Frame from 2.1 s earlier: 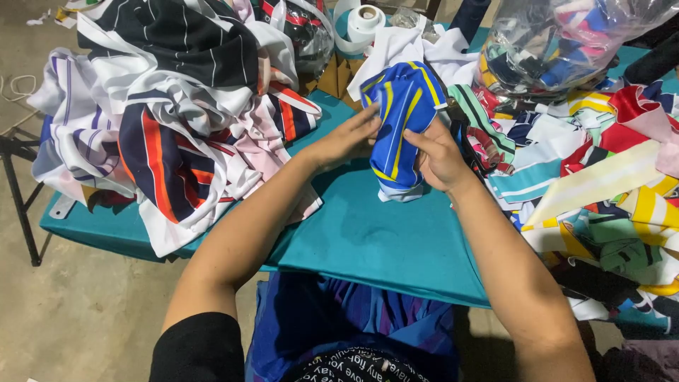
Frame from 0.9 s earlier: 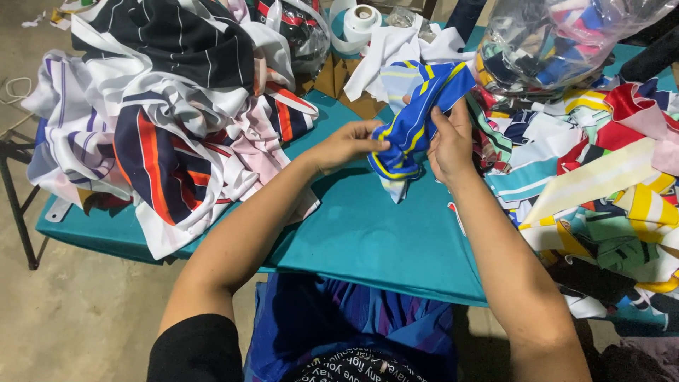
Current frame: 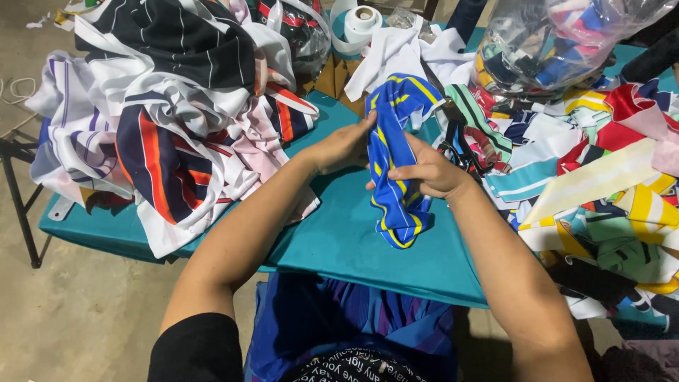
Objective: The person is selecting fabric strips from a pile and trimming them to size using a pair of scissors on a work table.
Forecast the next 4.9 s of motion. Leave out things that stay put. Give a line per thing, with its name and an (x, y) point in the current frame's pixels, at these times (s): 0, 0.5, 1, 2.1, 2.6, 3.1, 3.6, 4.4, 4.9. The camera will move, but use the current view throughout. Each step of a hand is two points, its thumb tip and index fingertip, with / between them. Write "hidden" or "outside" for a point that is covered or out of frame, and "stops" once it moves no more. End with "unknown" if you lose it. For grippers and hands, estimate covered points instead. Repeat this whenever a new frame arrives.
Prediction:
blue fabric strip with yellow stripes: (395, 154) (391, 153) (392, 152) (396, 147) (394, 143) (399, 138) (401, 135) (400, 136) (410, 125)
left hand: (374, 108)/(396, 135) (371, 111)/(367, 105) (377, 114)/(373, 109) (378, 117)/(379, 105) (377, 121)/(383, 99) (382, 111)/(385, 94) (370, 103)/(361, 80) (372, 99)/(381, 87) (383, 105)/(386, 79)
right hand: (388, 184)/(376, 139) (382, 170)/(375, 153) (380, 163)/(375, 155) (381, 148)/(380, 152) (375, 149)/(381, 153) (388, 141)/(391, 145) (408, 130)/(403, 101) (400, 156)/(407, 103) (417, 133)/(410, 112)

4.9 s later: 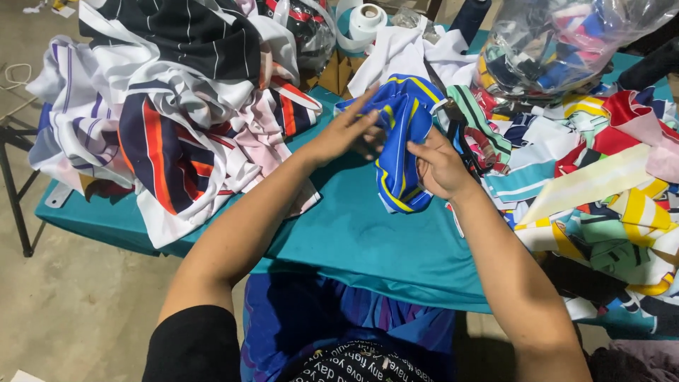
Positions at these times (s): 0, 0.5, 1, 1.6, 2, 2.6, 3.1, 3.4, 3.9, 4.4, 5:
blue fabric strip with yellow stripes: (401, 133) (381, 134) (402, 121) (412, 123) (395, 138) (386, 137) (391, 135) (385, 136) (385, 146) (393, 134) (402, 130)
left hand: (375, 112)/(379, 86) (346, 104)/(340, 82) (399, 141)/(394, 148) (391, 170)/(404, 156) (389, 126)/(391, 158) (383, 118)/(370, 112) (390, 131)/(381, 93) (347, 96)/(361, 81) (373, 113)/(382, 105) (383, 136)/(391, 107) (390, 139)/(397, 142)
right hand: (407, 140)/(401, 119) (385, 162)/(382, 156) (408, 133)/(418, 100) (421, 122)/(456, 88) (398, 158)/(406, 103) (380, 159)/(375, 142) (397, 144)/(404, 99) (385, 166)/(395, 110) (382, 171)/(380, 123) (399, 152)/(409, 98) (409, 150)/(418, 89)

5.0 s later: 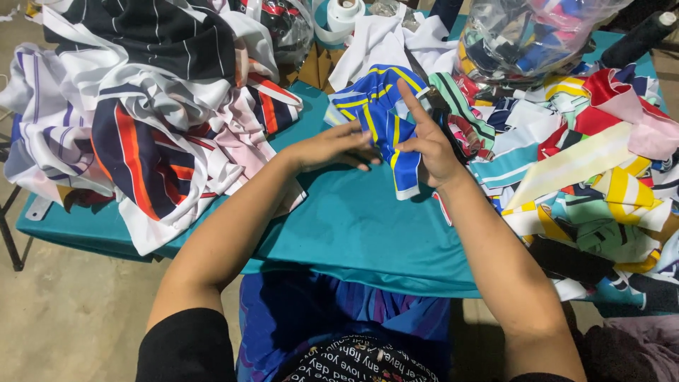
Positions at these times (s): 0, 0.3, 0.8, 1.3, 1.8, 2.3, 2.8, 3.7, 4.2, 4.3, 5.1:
blue fabric strip with yellow stripes: (386, 122) (383, 126) (372, 117) (376, 118) (365, 122) (368, 121) (368, 124) (376, 116) (374, 110) (373, 112) (375, 116)
left hand: (374, 132)/(383, 135) (369, 128)/(381, 132) (359, 122)/(348, 69) (359, 128)/(373, 127) (349, 149)/(363, 150) (351, 153)/(366, 151) (350, 154)/(365, 154) (367, 130)/(377, 135) (369, 126)/(384, 124) (368, 126)/(384, 124) (368, 135)/(382, 128)
right hand: (395, 143)/(400, 80) (391, 156)/(392, 88) (404, 182)/(393, 141) (466, 175)/(467, 122) (547, 182)/(595, 175) (452, 190)/(452, 193) (461, 119)/(446, 107) (430, 178)/(427, 154) (446, 148)/(444, 110) (462, 150)/(450, 102) (447, 137)/(454, 126)

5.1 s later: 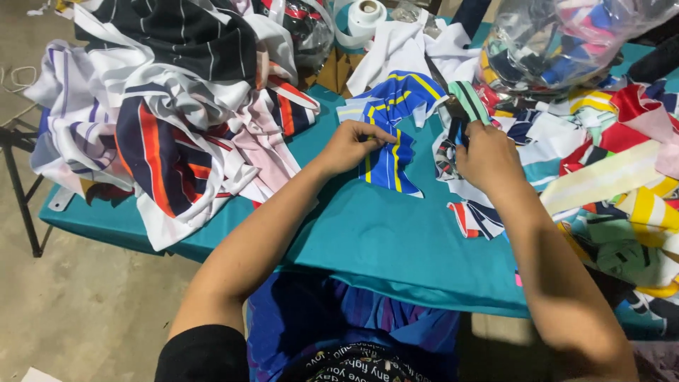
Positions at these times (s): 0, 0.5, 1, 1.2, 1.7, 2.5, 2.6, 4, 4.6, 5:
large black scissors with cloth-wrapped handles: (455, 108) (452, 114) (470, 124) (477, 126) (463, 131) (461, 92) (448, 96) (459, 83) (444, 96) (444, 94)
left hand: (382, 141)/(397, 135) (381, 139)/(398, 143) (380, 141)/(398, 148) (379, 142)/(397, 149) (379, 142)/(397, 149) (377, 144)/(395, 149) (376, 146)/(394, 151) (374, 142)/(394, 150) (389, 153)/(403, 117) (388, 150)/(402, 109)
right hand: (462, 146)/(470, 136) (446, 143)/(459, 145) (460, 153)/(478, 152) (471, 159)/(492, 156) (465, 166)/(473, 172) (427, 103)/(447, 92) (444, 110)/(434, 109) (422, 101)/(450, 82) (416, 132)/(438, 117) (411, 131)/(435, 117)

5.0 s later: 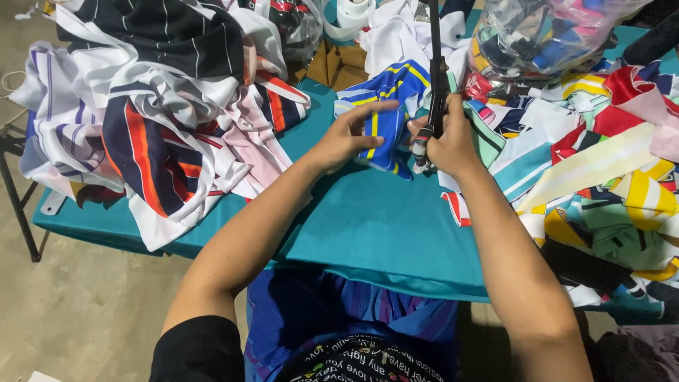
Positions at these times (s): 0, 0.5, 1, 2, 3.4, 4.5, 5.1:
blue fabric strip with yellow stripes: (388, 117) (393, 119) (394, 114) (409, 120) (373, 91) (375, 105) (375, 100)
large black scissors with cloth-wrapped handles: (439, 83) (444, 79) (443, 77) (466, 81) (414, 92) (433, 93) (443, 92)
left hand: (384, 142)/(396, 99) (380, 145)/(397, 105) (378, 145)/(386, 144) (386, 106)/(388, 106) (384, 100)/(380, 127) (392, 114)/(379, 149) (389, 133)/(396, 99)
right hand: (407, 121)/(431, 106) (410, 123)/(433, 108) (426, 125)/(440, 108) (442, 125)/(460, 110) (394, 144)/(409, 119) (412, 130)/(421, 115) (412, 123)/(424, 112)

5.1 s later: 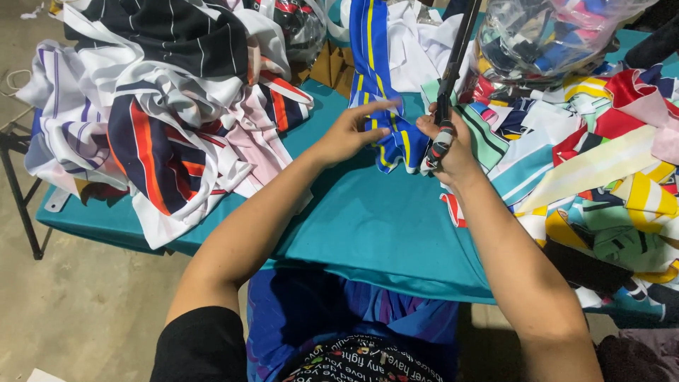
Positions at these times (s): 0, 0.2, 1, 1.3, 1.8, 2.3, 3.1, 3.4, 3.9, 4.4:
blue fabric strip with yellow stripes: (378, 98) (378, 97) (373, 81) (373, 82) (369, 85) (370, 88) (374, 86) (375, 85) (372, 85) (374, 79)
large black scissors with cloth-wrapped handles: (446, 90) (451, 90) (447, 81) (420, 86) (399, 95) (405, 99) (455, 79) (457, 81) (460, 93) (416, 135)
left hand: (391, 130)/(398, 96) (392, 129)/(395, 90) (369, 106)/(363, 70) (372, 115)/(390, 107) (374, 121)/(386, 95) (374, 129)/(388, 124) (381, 139)/(393, 135) (383, 135)/(389, 125) (377, 125)/(383, 112) (370, 112)/(381, 97)
right hand: (414, 121)/(426, 110) (416, 118)/(431, 108) (409, 125)/(438, 115) (398, 130)/(423, 101) (387, 141)/(413, 103) (389, 139)/(412, 104) (425, 118)/(453, 89) (422, 104)/(448, 74) (437, 127)/(448, 101) (436, 161)/(411, 182)

